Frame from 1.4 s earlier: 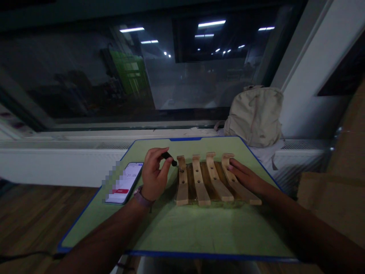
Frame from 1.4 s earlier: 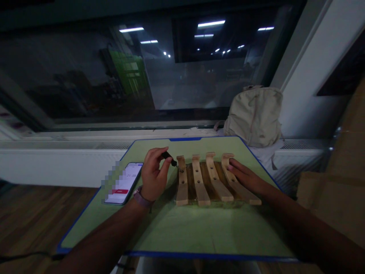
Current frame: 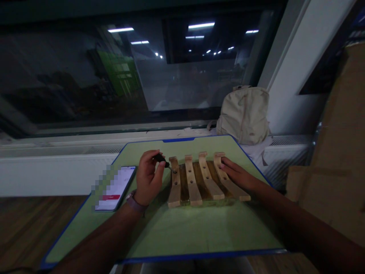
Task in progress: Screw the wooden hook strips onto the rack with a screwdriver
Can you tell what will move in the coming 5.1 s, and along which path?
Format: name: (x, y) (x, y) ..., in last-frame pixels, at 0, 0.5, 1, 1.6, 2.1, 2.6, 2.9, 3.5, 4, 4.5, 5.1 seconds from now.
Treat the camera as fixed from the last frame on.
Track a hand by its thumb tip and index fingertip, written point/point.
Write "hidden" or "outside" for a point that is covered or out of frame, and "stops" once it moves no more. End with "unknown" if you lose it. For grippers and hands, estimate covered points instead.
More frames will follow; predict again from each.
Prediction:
left hand: (163, 162)/(159, 152) (160, 155)/(152, 149) (159, 155)/(153, 148) (158, 157)/(157, 147) (160, 158)/(154, 146) (159, 159)/(158, 150) (163, 161)/(159, 150) (162, 159)/(159, 147) (161, 160)/(159, 147) (163, 158)/(158, 149) (164, 159)/(158, 151)

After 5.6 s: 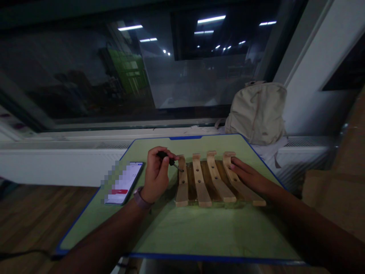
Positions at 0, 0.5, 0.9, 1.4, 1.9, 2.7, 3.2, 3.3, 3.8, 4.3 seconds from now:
left hand: (169, 158)/(167, 150) (170, 159)/(164, 148) (171, 157)/(164, 144) (170, 156)/(166, 145) (170, 156)/(167, 145) (172, 157)/(165, 148) (172, 157)/(166, 147) (172, 156)/(165, 148) (170, 155)/(167, 144) (171, 158)/(169, 144)

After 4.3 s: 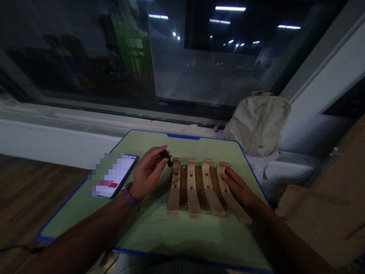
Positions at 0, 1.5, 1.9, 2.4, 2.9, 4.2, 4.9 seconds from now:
left hand: (167, 160)/(168, 147) (167, 159)/(164, 146) (167, 160)/(166, 146) (164, 158)/(158, 140) (165, 161)/(164, 145) (164, 159)/(167, 146) (168, 161)/(168, 151)

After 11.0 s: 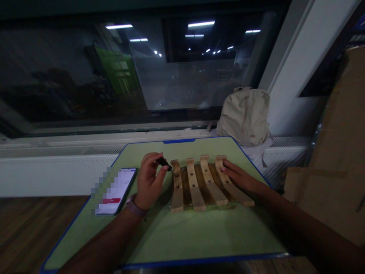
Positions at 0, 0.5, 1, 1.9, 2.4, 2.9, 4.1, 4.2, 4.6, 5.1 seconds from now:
left hand: (165, 165)/(163, 155) (165, 166)/(164, 156) (164, 165)/(162, 153) (165, 165)/(161, 153) (162, 166)/(159, 153) (162, 164)/(156, 151) (161, 163)/(157, 149) (160, 163)/(157, 148) (163, 163)/(157, 149) (165, 163)/(159, 151)

